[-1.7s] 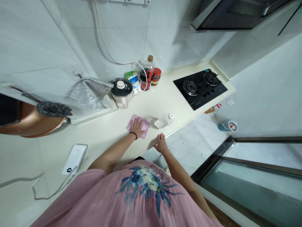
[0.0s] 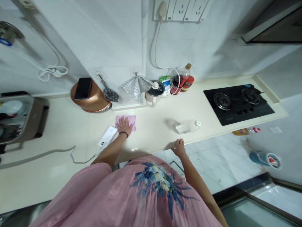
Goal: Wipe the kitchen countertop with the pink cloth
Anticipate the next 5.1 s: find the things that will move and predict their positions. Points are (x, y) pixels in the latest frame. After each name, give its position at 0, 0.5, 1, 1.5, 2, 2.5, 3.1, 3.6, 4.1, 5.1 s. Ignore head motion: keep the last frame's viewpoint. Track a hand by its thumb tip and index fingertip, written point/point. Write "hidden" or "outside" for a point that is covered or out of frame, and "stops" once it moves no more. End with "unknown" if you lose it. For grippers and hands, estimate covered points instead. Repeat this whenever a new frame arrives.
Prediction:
pink cloth: (126, 123) (154, 132) (132, 119) (140, 141) (140, 117) (133, 121) (126, 145) (151, 138) (127, 144) (134, 136)
left hand: (131, 124)/(126, 118) (158, 138)/(158, 128) (138, 120)/(133, 113) (145, 149)/(144, 138) (145, 119)/(142, 112) (139, 122)/(132, 116) (132, 150)/(130, 139) (155, 146)/(156, 134) (132, 148)/(131, 138) (140, 140)/(138, 130)

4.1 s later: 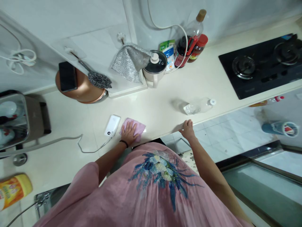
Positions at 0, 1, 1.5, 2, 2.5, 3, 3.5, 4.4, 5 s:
pink cloth: (133, 130) (139, 122) (155, 107) (136, 123) (155, 120) (140, 119) (160, 122) (149, 102) (138, 111)
left hand: (138, 134)/(136, 124) (145, 126)/(142, 115) (161, 111)/(158, 101) (142, 127)/(139, 117) (160, 128)/(160, 116) (146, 123)/(142, 113) (161, 123)/(159, 117) (156, 104)/(152, 96) (141, 110)/(143, 106)

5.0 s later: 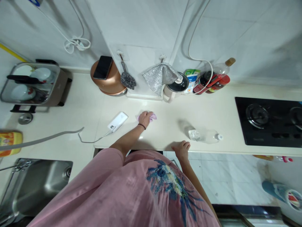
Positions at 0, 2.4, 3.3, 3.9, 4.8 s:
pink cloth: (146, 117) (133, 107) (136, 120) (145, 139) (162, 118)
left hand: (149, 117)/(152, 115) (142, 109)/(142, 105) (138, 126)/(141, 120) (147, 146)/(151, 142) (165, 124)/(169, 119)
right hand: (174, 145)/(182, 141) (174, 146)/(183, 141) (175, 146)/(184, 141) (175, 146)/(184, 141) (188, 153)/(191, 148)

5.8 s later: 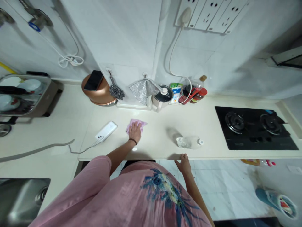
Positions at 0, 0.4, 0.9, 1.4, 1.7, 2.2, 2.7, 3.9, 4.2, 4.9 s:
pink cloth: (136, 126) (162, 121) (177, 120) (145, 119) (131, 120) (155, 137) (137, 127) (154, 147) (137, 126) (120, 147)
left hand: (139, 131)/(140, 124) (166, 127)/(168, 122) (180, 124)/(182, 120) (149, 122)/(150, 116) (137, 122)/(135, 116) (156, 144)/(161, 138) (141, 132)/(141, 125) (155, 153)/(159, 146) (141, 131)/(142, 124) (123, 152)/(124, 144)

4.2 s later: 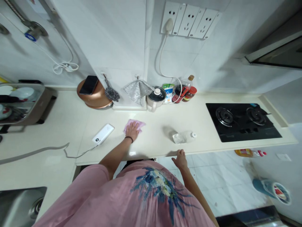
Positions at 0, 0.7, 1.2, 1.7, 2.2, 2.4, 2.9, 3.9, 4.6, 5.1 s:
pink cloth: (134, 127) (118, 148) (116, 148) (152, 141) (133, 127) (149, 141) (149, 144) (160, 137) (163, 130) (165, 148)
white power bank with cable: (103, 134) (103, 134) (103, 134) (103, 134) (103, 134) (103, 134) (104, 133) (129, 128) (129, 128) (139, 129)
left hand: (138, 131)/(138, 124) (122, 153)/(122, 145) (122, 150)/(118, 143) (155, 147)/(158, 139) (139, 131)/(136, 123) (153, 147)/(153, 137) (110, 136)/(104, 127) (131, 132)/(129, 124) (130, 133)/(126, 124) (140, 133)/(137, 126)
right hand: (174, 159)/(178, 150) (174, 159)/(178, 150) (174, 159)/(178, 150) (174, 159)/(178, 150) (174, 158)/(179, 150) (173, 158)/(179, 150) (153, 153)/(154, 143) (154, 140)/(154, 133) (157, 131)/(159, 125) (160, 150)/(159, 144)

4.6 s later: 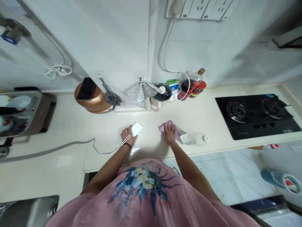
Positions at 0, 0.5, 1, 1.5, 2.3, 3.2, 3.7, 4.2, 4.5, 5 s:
pink cloth: (169, 130) (172, 150) (199, 150) (213, 135) (211, 143) (189, 136) (203, 127) (172, 118) (192, 111) (205, 121)
white power bank with cable: (134, 131) (144, 131) (155, 130) stops
clear plastic bottle: (194, 139) (194, 139) (194, 139) (194, 139) (179, 133) (176, 132) (171, 134) (170, 134) (171, 123) (170, 106)
left hand: (136, 136)/(131, 126) (146, 135)/(142, 127) (156, 134)/(152, 126) (177, 142)/(170, 128) (181, 139)/(175, 131) (178, 139)/(170, 129) (176, 142)/(164, 132) (175, 139)/(165, 132) (176, 127)/(166, 120) (171, 132)/(171, 129)
right hand: (163, 132)/(165, 125) (168, 152)/(166, 145) (196, 151)/(195, 145) (206, 134)/(206, 126) (205, 143)/(207, 136) (185, 142)/(180, 135) (199, 126)/(199, 121) (168, 123)/(165, 117) (185, 111)/(186, 107) (200, 120)/(200, 117)

